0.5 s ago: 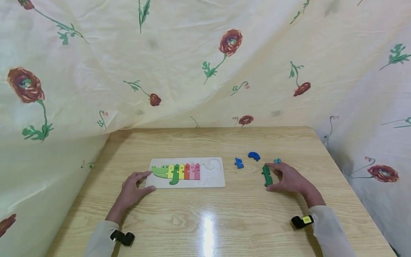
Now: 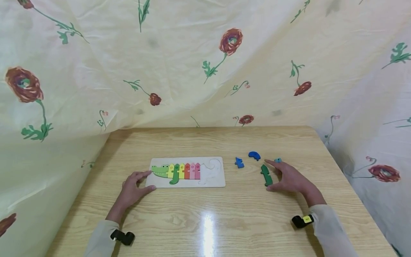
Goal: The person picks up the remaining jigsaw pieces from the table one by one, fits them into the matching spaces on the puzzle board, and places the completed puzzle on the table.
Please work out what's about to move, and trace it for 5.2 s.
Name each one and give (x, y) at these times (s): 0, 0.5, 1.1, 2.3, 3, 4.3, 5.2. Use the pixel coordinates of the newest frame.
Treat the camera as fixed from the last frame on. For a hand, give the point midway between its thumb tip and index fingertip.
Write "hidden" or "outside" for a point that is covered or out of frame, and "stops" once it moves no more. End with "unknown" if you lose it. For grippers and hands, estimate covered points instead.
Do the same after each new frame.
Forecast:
dark green crocodile leg puzzle piece: (266, 175) (266, 175) (268, 173) (266, 165) (246, 160) (219, 162) (207, 167)
right hand: (272, 175) (271, 176) (273, 174) (270, 167) (251, 162) (224, 164) (211, 169)

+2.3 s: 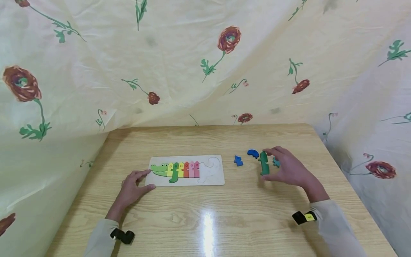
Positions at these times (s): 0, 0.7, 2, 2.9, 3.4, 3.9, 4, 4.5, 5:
dark green crocodile leg puzzle piece: (265, 163) (245, 159) (218, 160) (206, 166) (204, 168) stops
right hand: (269, 165) (250, 160) (223, 162) (210, 167) (208, 170) (207, 172) stops

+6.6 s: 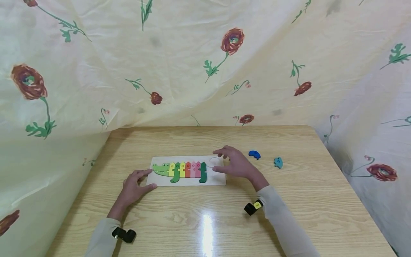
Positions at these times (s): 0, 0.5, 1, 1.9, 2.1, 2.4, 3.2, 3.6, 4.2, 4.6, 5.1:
blue squarish puzzle piece: (240, 162) (240, 162) (240, 162) (240, 162) (240, 162) (240, 161) (241, 162) (241, 161) (240, 160) (235, 158) (225, 160)
right hand: (220, 161) (236, 156) (245, 158) (246, 162) (246, 162) (246, 163) (247, 164) (248, 164) (247, 162) (241, 161) (231, 163)

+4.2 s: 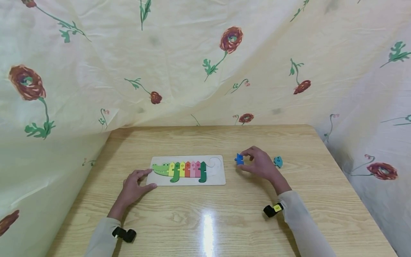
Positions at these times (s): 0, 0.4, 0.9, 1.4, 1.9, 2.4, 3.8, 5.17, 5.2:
blue squarish puzzle piece: (240, 159) (234, 158) (224, 159) (217, 162) (212, 165) (210, 166) (209, 170) stops
right hand: (246, 162) (241, 160) (230, 162) (223, 165) (218, 167) (216, 168) (215, 172) (218, 169) (219, 168)

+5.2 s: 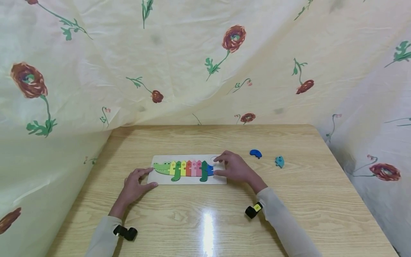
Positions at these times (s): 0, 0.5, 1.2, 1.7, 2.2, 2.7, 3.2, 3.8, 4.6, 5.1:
right hand: (220, 168) (238, 162) (272, 157) (288, 155) (292, 157) (289, 160) (287, 162) (287, 162) (288, 163) (287, 159)

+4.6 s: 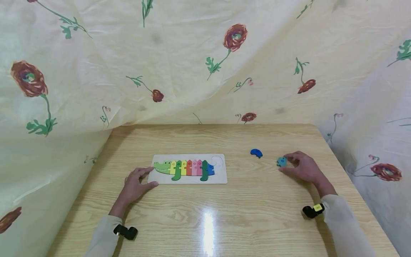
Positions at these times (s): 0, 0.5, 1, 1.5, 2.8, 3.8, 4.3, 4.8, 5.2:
teal puzzle piece: (282, 162) (281, 157) (275, 154) (266, 154) (234, 157) (221, 163) (218, 165) stops
right hand: (289, 163) (288, 159) (282, 156) (272, 156) (240, 159) (227, 164) (225, 167) stops

